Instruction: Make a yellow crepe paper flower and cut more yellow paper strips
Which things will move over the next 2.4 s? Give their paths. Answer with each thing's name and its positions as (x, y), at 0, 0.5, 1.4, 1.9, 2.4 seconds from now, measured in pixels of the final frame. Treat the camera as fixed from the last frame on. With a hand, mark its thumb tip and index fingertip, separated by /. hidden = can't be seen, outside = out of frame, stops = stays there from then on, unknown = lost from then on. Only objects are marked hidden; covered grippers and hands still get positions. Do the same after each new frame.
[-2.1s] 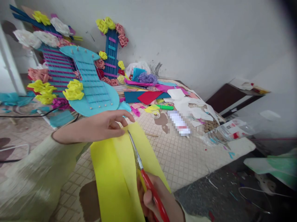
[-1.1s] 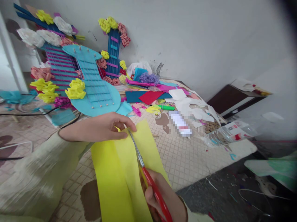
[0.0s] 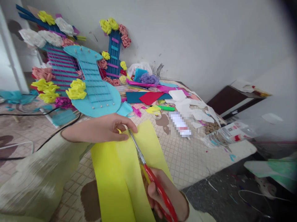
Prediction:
red and yellow scissors: (149, 173) (150, 171) (193, 166) (188, 170) (189, 176)
yellow crepe paper strip: (153, 150) (152, 149) (150, 136) (150, 139) (150, 139)
left hand: (129, 137)/(137, 135) (130, 137)/(136, 134) (127, 125)/(128, 118) unknown
right hand: (148, 183)/(137, 187) (149, 178)/(140, 186) (198, 162)/(180, 170) (192, 168)/(177, 176) (194, 176)/(177, 181)

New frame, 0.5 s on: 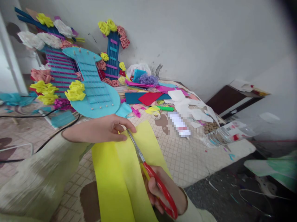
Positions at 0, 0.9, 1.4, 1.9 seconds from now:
red and yellow scissors: (149, 171) (192, 166) (187, 170) (188, 176)
yellow crepe paper strip: (151, 150) (149, 137) (149, 139) (149, 139)
left hand: (128, 138)/(135, 135) (126, 125)/(127, 119) unknown
right hand: (148, 179)/(139, 186) (197, 161)/(179, 170) (191, 168)/(176, 176) (193, 176)/(176, 181)

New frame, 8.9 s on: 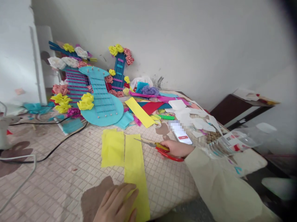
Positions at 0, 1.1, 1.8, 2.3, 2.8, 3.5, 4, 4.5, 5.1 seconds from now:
red and yellow scissors: (162, 149) (174, 157) (172, 158) (170, 158) (170, 157) (172, 156) (175, 155) (150, 149) (136, 137)
yellow crepe paper strip: (135, 171) (135, 163) (135, 164) (135, 164) (134, 164) (136, 169) (125, 112) (108, 99) (115, 93)
left hand: (129, 204)/(136, 194) (144, 199)/(144, 174) stops
right hand: (160, 156)/(160, 155) (184, 165)/(178, 167) (183, 164)/(176, 168) (178, 168)/(174, 168) (176, 166)/(174, 169) (178, 164)/(175, 168) (193, 170)/(157, 155) (152, 159)/(135, 149) (136, 144)/(126, 137)

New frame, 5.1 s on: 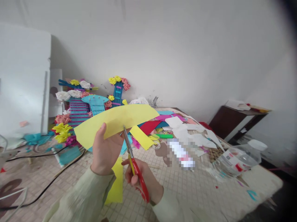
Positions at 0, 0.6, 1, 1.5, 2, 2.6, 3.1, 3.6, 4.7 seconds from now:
red and yellow scissors: (134, 167) (141, 162) stops
yellow crepe paper strip: (114, 121) (123, 127) (125, 128) stops
left hand: (106, 121)/(114, 112) (120, 124)/(126, 118) (123, 128)/(127, 119) (125, 130)/(127, 121) (125, 130)/(129, 122) (121, 129)/(127, 119) (123, 129)/(127, 119) (123, 129)/(127, 119) (122, 130)/(128, 121)
right hand: (133, 178)/(124, 167) (140, 166)/(130, 162) (142, 166)/(132, 164) (140, 166)/(134, 164) (142, 165)/(133, 163) (143, 167)/(134, 164) (138, 169)/(133, 166) (135, 168)/(134, 167) (138, 169)/(133, 168)

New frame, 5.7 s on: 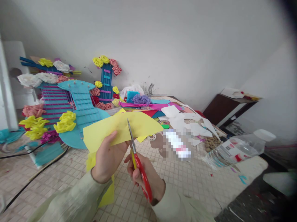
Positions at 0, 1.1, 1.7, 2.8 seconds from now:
right hand: (136, 171)/(127, 165) (137, 170)/(129, 165) (136, 170)/(129, 165) (125, 166)/(129, 166)

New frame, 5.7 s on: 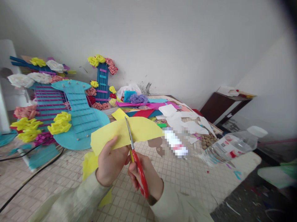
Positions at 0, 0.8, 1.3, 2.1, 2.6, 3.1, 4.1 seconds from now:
red and yellow scissors: (135, 158) (142, 154) (176, 153) (168, 151) (157, 152) (167, 154) (182, 152)
yellow crepe paper strip: (122, 131) (87, 142) (85, 186) (96, 183) (96, 187) (99, 173) (98, 167)
left hand: (119, 136)/(128, 131) (96, 137)/(104, 133) (90, 199)/(78, 219) (98, 168)/(95, 167) (84, 191)/(89, 179) (103, 188)/(107, 170) (160, 148)/(158, 144)
right hand: (130, 163)/(127, 166) (146, 144)/(130, 162) (176, 142)/(164, 154) (163, 148)/(166, 150) (157, 153)/(159, 150) (164, 151)/(166, 150) (174, 149)/(176, 150)

